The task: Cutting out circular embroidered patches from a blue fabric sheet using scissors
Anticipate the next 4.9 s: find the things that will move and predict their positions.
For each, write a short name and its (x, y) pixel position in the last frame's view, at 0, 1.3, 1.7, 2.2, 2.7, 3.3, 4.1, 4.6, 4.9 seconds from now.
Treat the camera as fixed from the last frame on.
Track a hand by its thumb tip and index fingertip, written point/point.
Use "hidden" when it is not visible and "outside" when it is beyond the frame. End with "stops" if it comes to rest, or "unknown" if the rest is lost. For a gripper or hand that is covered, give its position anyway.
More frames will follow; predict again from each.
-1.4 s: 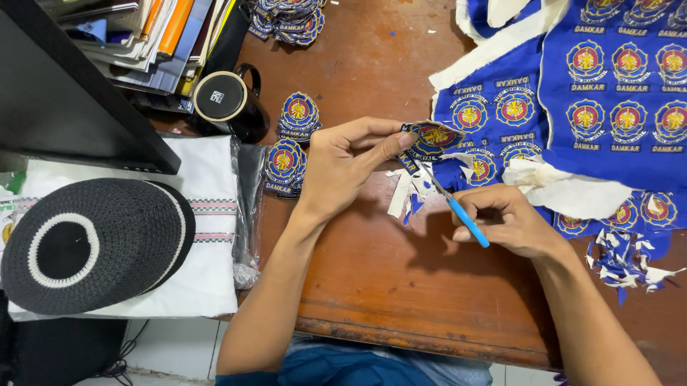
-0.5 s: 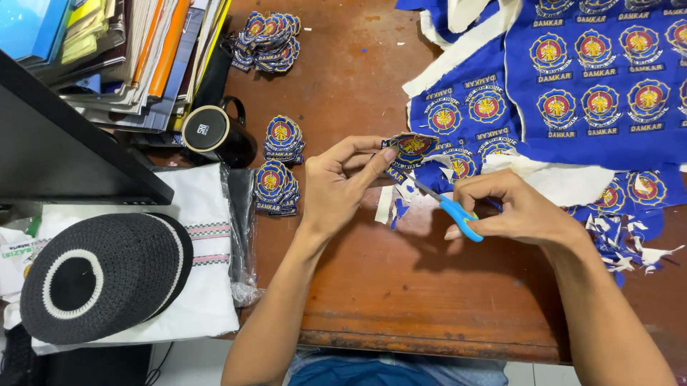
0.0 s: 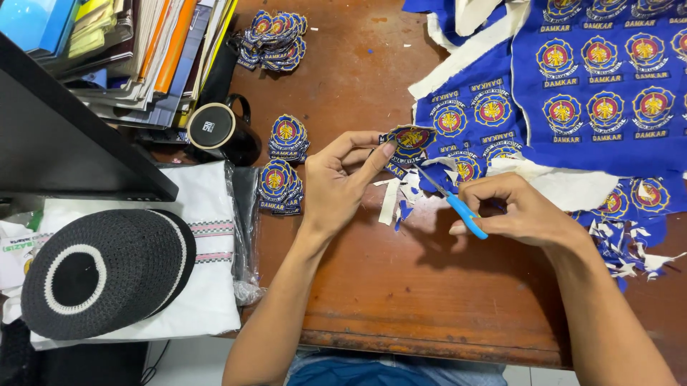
blue-handled scissors: (450, 198) (432, 193) (433, 199) stops
embroidered DAMKAR patch: (407, 145) (393, 158) (393, 163) (394, 165) (396, 166) (396, 167) stops
left hand: (389, 150)/(388, 142) (409, 159)/(402, 148) (408, 162)/(400, 156) (403, 162)/(396, 161) (404, 163)/(397, 162) (405, 161)/(399, 164) (411, 163)/(403, 160) (407, 163)/(401, 164) (407, 166)/(401, 167)
right hand: (452, 234)/(489, 224) (418, 226)/(434, 226) (424, 231)/(434, 231) (429, 228)/(440, 226) (438, 231)/(442, 233) (433, 226)/(446, 230) (429, 226)/(440, 227) stops

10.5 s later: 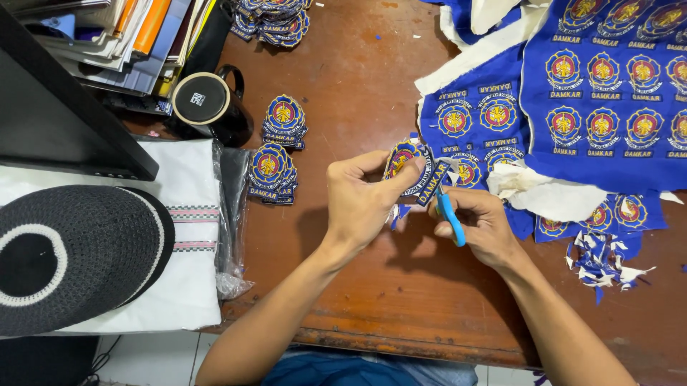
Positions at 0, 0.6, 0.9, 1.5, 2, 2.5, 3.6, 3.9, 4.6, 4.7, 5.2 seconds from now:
blue-handled scissors: (443, 199) (443, 198) (443, 198) (443, 197) (440, 196) (441, 197) (455, 180) (466, 163) (489, 158) (489, 158) (466, 170)
left hand: (421, 165)/(418, 165) (425, 164)/(422, 162) (427, 164)/(424, 158) (424, 162)/(420, 159) (423, 162)/(419, 158) (423, 163)/(418, 160) (418, 155)/(415, 153) (424, 156)/(420, 151) (419, 164)/(413, 146) (422, 167)/(416, 146) (435, 176)/(429, 152)
right hand: (427, 226)/(453, 232) (427, 222)/(453, 231) (427, 224)/(451, 231) (427, 225)/(451, 231) (425, 224)/(452, 229) (426, 226)/(451, 230) (437, 204)/(450, 217) (440, 187)/(451, 189) (463, 177)/(481, 185) (460, 181)/(479, 188) (445, 193)/(469, 198)

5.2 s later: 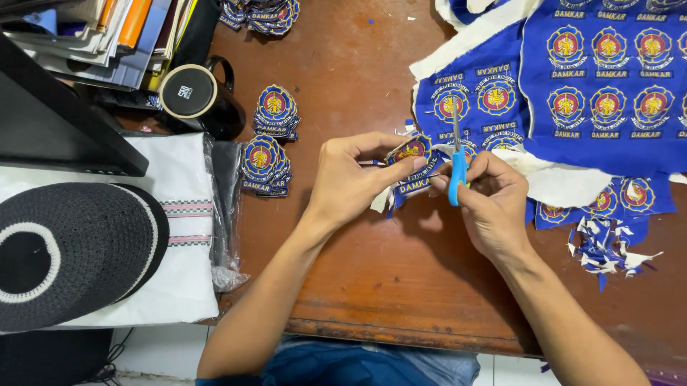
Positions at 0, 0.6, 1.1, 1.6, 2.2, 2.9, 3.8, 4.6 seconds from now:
blue-handled scissors: (457, 155) (465, 154) (469, 151) (454, 160) (442, 161) (420, 182) stops
embroidered DAMKAR patch: (411, 160) (414, 154) (429, 166) (424, 176) (374, 128) (375, 137) stops
left hand: (422, 162)/(417, 138) (420, 143)/(420, 130) (424, 144)/(431, 147) (420, 192)/(422, 159) (398, 131)/(386, 116) (395, 134)/(375, 111) (396, 131)/(374, 115) (392, 129)/(371, 115)
right hand: (436, 180)/(461, 184) (437, 179)/(461, 184) (444, 174)/(472, 181) (445, 189)/(468, 185) (424, 189)/(433, 184) (405, 215)/(422, 219) stops

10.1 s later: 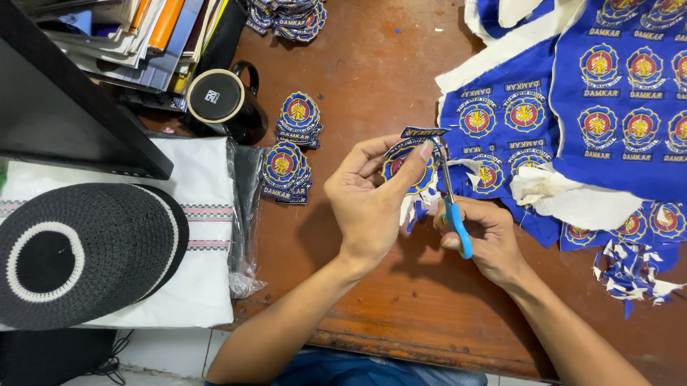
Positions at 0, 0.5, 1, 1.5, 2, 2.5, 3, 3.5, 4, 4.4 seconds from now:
left hand: (431, 147)/(407, 137) (433, 151)/(408, 137) (432, 151)/(407, 138) (432, 149)/(408, 137) (431, 149)/(407, 138) (429, 148)/(406, 136) (436, 152)/(411, 136) (437, 154)/(412, 136) (443, 156)/(418, 135) (442, 157)/(417, 136)

